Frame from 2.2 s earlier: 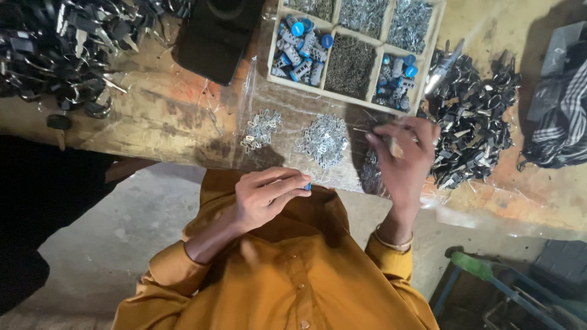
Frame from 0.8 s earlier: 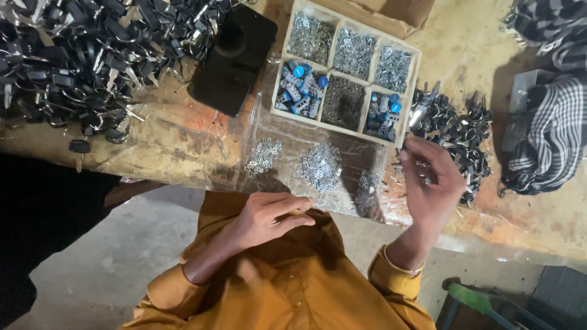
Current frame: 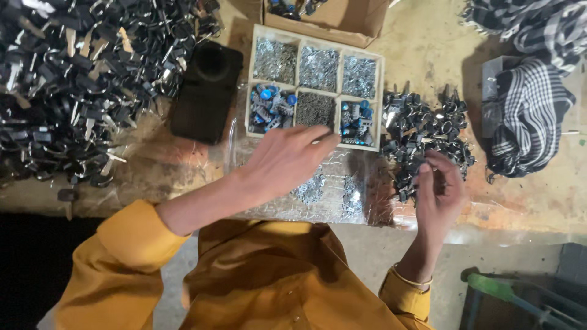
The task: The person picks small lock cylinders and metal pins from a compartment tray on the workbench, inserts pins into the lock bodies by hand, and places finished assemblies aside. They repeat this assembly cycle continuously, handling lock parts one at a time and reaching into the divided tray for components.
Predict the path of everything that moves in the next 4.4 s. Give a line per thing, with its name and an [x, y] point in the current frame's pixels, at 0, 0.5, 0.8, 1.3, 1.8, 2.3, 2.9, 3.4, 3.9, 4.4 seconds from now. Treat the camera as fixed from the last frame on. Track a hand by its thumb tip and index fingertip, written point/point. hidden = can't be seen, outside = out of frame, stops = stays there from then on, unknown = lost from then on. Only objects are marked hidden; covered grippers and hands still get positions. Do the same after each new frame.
black-headed key: [435, 177] [353, 167] [351, 162] hidden hidden hidden hidden hidden hidden hidden
left hand: [311, 152]/[328, 139] [369, 123]/[369, 117] [367, 122]/[370, 116] [316, 133]/[320, 119] [306, 126]/[307, 110] [305, 130]/[306, 113] [307, 134]/[307, 121] stops
right hand: [422, 168]/[424, 162] [344, 175]/[341, 163] [352, 179]/[342, 166] [353, 162]/[349, 154] [323, 130]/[326, 122] [322, 132]/[325, 123] [321, 128]/[318, 120] [322, 126]/[319, 119] [327, 128]/[328, 119] [325, 133]/[322, 118]

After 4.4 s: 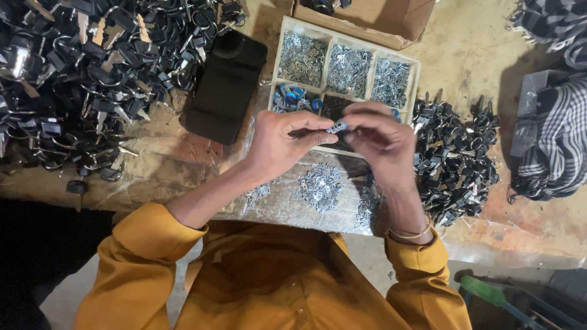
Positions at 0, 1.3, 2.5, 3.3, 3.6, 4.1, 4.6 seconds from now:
right hand: [347, 136]/[347, 120] [342, 134]/[344, 125] [341, 139]/[341, 129] [350, 128]/[346, 116] [347, 130]/[349, 124] [357, 123]/[360, 114] [351, 129]/[355, 119]

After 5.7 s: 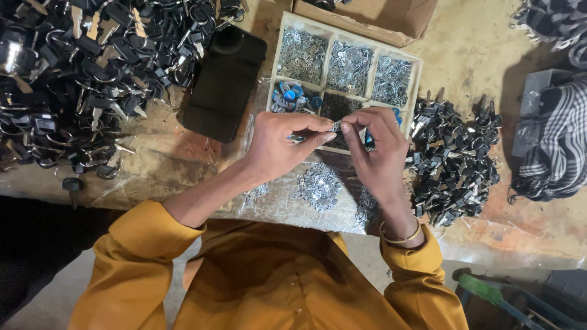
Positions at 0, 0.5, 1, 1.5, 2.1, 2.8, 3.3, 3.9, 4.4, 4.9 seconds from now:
blue-capped slotted lock cylinder: [336, 126] [334, 127] [335, 129] [335, 129] [340, 131] [337, 130] [339, 120] [287, 153] [253, 202] [299, 216]
left hand: [329, 136]/[328, 124] [327, 137]/[327, 126] [326, 137]/[328, 126] [325, 136]/[328, 128] [324, 138]/[329, 129] [325, 136]/[329, 127] [329, 127]/[329, 117] [277, 160]/[272, 146] [248, 213]/[246, 196] [293, 225]/[293, 210]
right hand: [345, 124]/[351, 120] [342, 131]/[344, 123] [342, 133]/[343, 123] [343, 134]/[341, 124] [353, 129]/[353, 120] [345, 132]/[342, 117] [375, 173]/[378, 165] [293, 202]/[303, 186] [287, 223]/[289, 201] [322, 218]/[323, 214]

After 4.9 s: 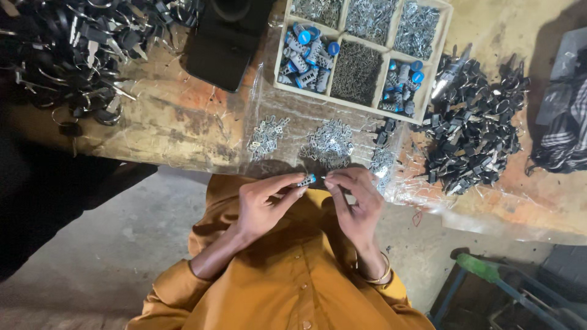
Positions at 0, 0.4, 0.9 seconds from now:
right hand: [330, 184]/[332, 179] [317, 187]/[326, 178] [355, 182]/[366, 169]

